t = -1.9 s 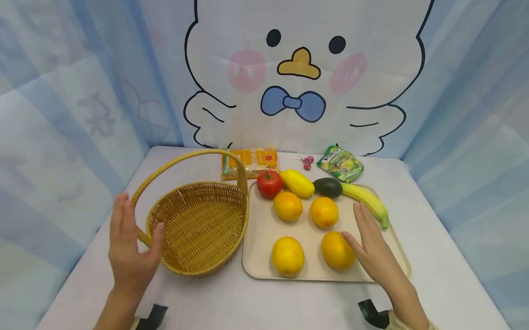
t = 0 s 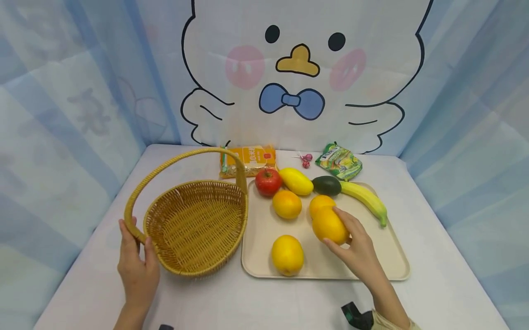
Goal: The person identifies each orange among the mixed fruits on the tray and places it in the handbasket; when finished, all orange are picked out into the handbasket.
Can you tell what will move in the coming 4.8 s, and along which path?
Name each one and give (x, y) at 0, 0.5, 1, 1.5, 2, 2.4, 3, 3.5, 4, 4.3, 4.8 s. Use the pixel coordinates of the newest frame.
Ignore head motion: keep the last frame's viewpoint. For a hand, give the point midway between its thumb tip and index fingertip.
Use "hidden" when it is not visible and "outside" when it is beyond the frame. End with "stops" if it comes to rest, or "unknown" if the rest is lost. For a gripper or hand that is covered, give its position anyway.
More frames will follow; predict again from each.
orange: (331, 226) (311, 207) (285, 192) (243, 190) (219, 187) (212, 186) (210, 185) (205, 188) (202, 193) (202, 194) (205, 196)
right hand: (329, 222) (309, 204) (284, 191) (242, 188) (218, 185) (210, 183) (209, 182) (204, 183) (201, 187) (201, 189) (204, 192)

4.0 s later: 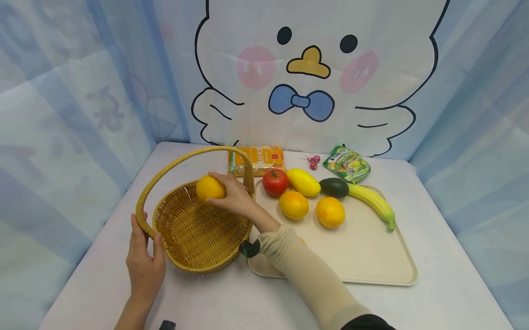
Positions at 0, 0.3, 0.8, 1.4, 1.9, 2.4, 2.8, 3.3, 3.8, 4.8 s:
orange: (211, 191) (211, 192) (213, 195) (214, 195) (211, 194) (208, 197) (209, 200) (211, 201) stops
right hand: (210, 186) (209, 187) (212, 190) (213, 189) (210, 188) (207, 191) (208, 197) (210, 198) (209, 194) (211, 184)

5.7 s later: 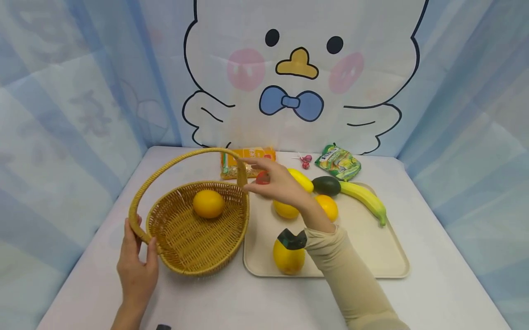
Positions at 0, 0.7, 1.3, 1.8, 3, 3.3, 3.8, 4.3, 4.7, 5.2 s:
right hand: (245, 174) (275, 172) (287, 176) (287, 185) (282, 198) (282, 199) (283, 198) stops

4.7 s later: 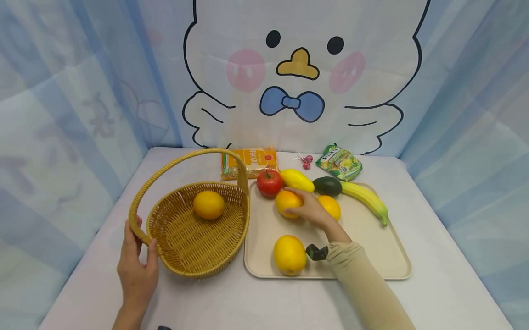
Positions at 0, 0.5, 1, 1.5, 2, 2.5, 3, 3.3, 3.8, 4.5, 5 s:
orange: (289, 204) (290, 202) (291, 200) (290, 196) (288, 193) (283, 192) (281, 191) (277, 191) (270, 191) (258, 192) (249, 193)
right hand: (285, 198) (285, 196) (287, 194) (286, 191) (284, 188) (280, 187) (277, 186) (274, 186) (266, 188) (253, 191) (245, 192)

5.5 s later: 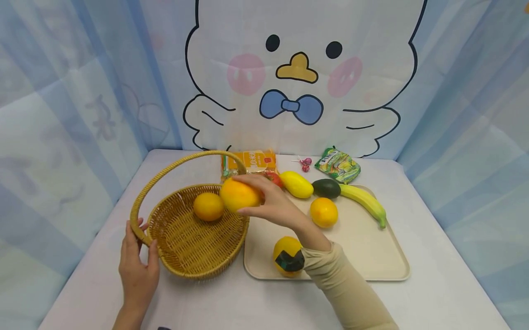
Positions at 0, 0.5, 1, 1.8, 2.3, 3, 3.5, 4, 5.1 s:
orange: (240, 195) (232, 196) (225, 196) (213, 198) (200, 202) (185, 210) (180, 210) (180, 210) (177, 207)
right hand: (237, 194) (229, 194) (222, 194) (212, 195) (197, 200) (182, 209) (177, 208) (177, 207) (174, 203)

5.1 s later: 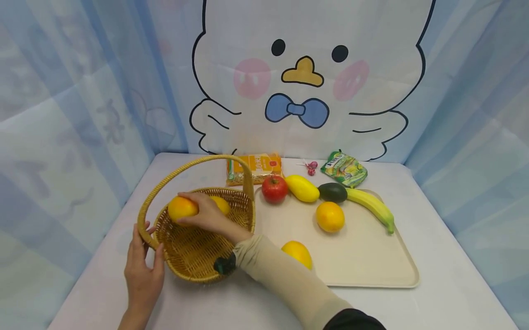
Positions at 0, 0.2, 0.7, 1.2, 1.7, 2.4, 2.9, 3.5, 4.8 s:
orange: (183, 210) (182, 211) (178, 220) (176, 221) (176, 224) (178, 224) (180, 225) stops
right hand: (180, 206) (179, 209) (174, 218) (173, 219) (176, 221) (176, 222) (177, 218) (175, 211) (184, 201)

